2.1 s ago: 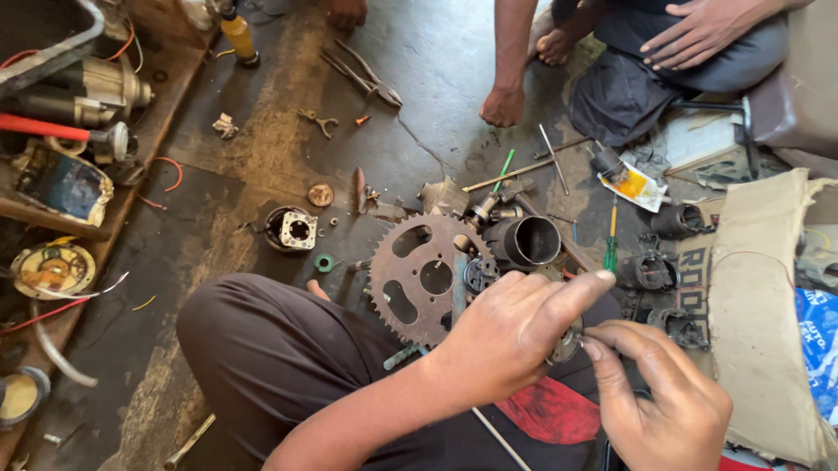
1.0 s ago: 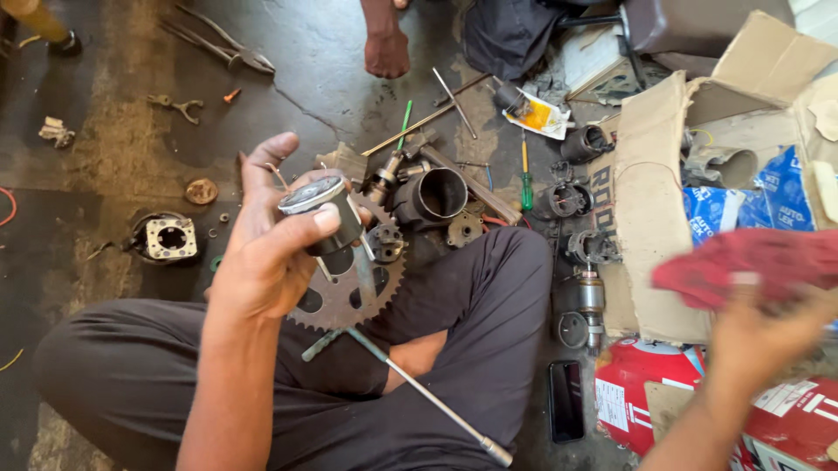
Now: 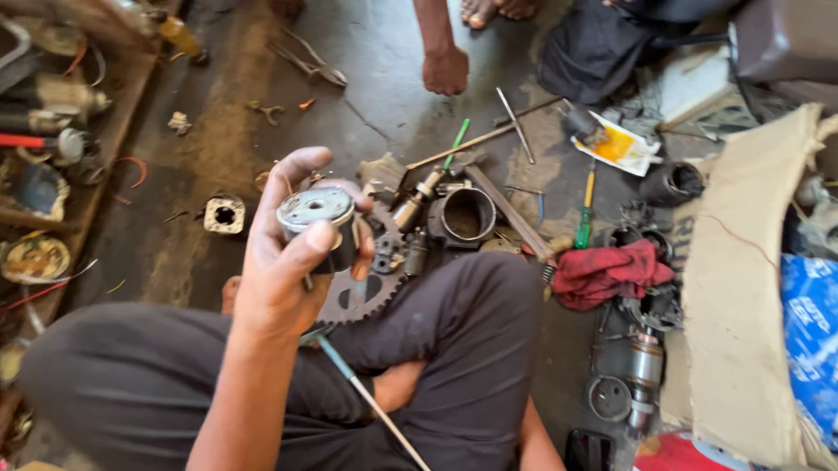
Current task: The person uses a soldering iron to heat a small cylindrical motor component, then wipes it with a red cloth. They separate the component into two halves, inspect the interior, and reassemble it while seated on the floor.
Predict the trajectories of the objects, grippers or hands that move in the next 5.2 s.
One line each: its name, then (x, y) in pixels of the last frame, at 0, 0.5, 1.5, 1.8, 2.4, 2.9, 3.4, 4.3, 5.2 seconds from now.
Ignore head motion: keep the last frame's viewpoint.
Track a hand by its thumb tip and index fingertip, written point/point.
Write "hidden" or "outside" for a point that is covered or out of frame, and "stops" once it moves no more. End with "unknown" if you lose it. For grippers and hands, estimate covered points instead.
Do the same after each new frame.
small cylindrical motor component with silver cap: (318, 228) (227, 208) outside (41, 180) (127, 208) outside (49, 211) (162, 238) (190, 132)
T-handle socket wrench with blue handle: (373, 406) (373, 406) (409, 390) (375, 409) (581, 343) (549, 276) (564, 265) stops
left hand: (319, 227)/(318, 153) (248, 217)/(232, 119) (21, 167)/outside (76, 188)/(52, 113) (179, 235)/(124, 131) (35, 202)/outside (86, 222)/(52, 144) (190, 265)/(171, 184) (211, 110)/(230, 59)
right hand: (516, 302)/(528, 284) (554, 373)/(563, 366) (396, 430)/(400, 398) (348, 424)/(352, 401) (518, 342)/(509, 334) (479, 265)/(492, 244) (425, 299)/(438, 279) (414, 318)/(426, 303) (466, 316)/(474, 307)

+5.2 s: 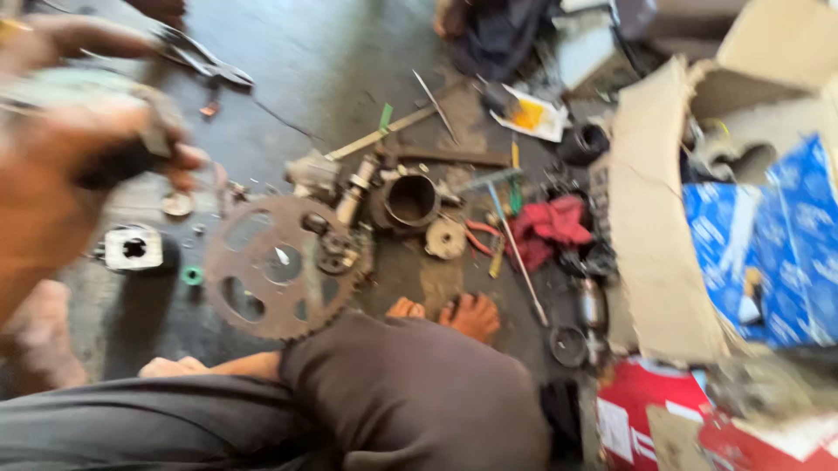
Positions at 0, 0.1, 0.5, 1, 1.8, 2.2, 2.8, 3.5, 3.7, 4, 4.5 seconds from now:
small cylindrical motor component with silver cap: (98, 131) (109, 123) (262, 111) (190, 66) (172, 99) (77, 174) (193, 218) (176, 296) (201, 292) (217, 289) (222, 288)
flat blue hacksaw blade: (312, 272) (312, 272) (312, 272) (312, 272) (312, 272) (312, 272) (322, 285) (334, 302) (333, 301) (306, 310) (299, 298)
left hand: (125, 99)/(134, 37) (141, 91)/(147, 34) (318, 141)/(295, 55) (289, 106)/outside (240, 94)/(217, 33) (141, 174)/(84, 107) (219, 231)/(207, 167) (201, 305)/(177, 250) (222, 305)/(194, 245) (236, 305)/(209, 238) (240, 303)/(208, 226)
right hand: (436, 297)/(441, 287) (442, 298)/(447, 289) (501, 238)/(498, 232) (449, 164)/(449, 167) (376, 237)/(375, 226) (332, 220)/(295, 189) (311, 192)/(295, 169) (306, 327)/(313, 302) (300, 332)/(305, 293) (275, 332)/(267, 303) (276, 321)/(255, 293)

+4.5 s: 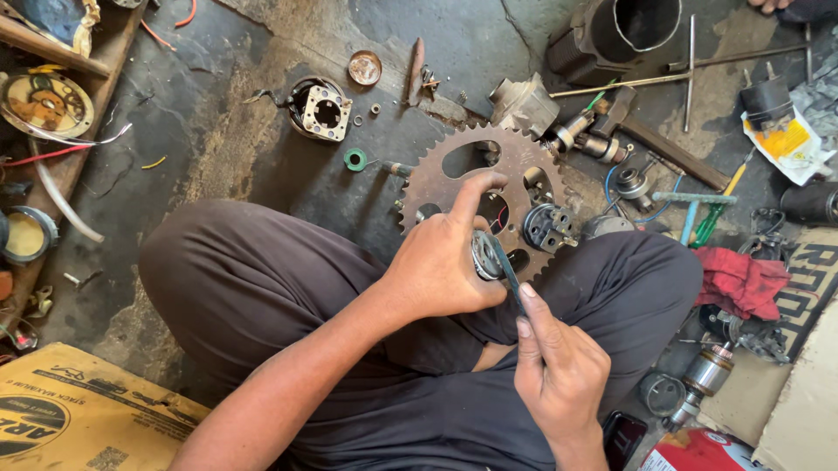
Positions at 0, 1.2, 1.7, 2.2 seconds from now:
flat blue hacksaw blade: (509, 275) (513, 283) (537, 296) (541, 299)
right hand: (521, 318)/(528, 287) (530, 323)/(534, 298) (547, 326)/(555, 307) (553, 325)/(561, 308)

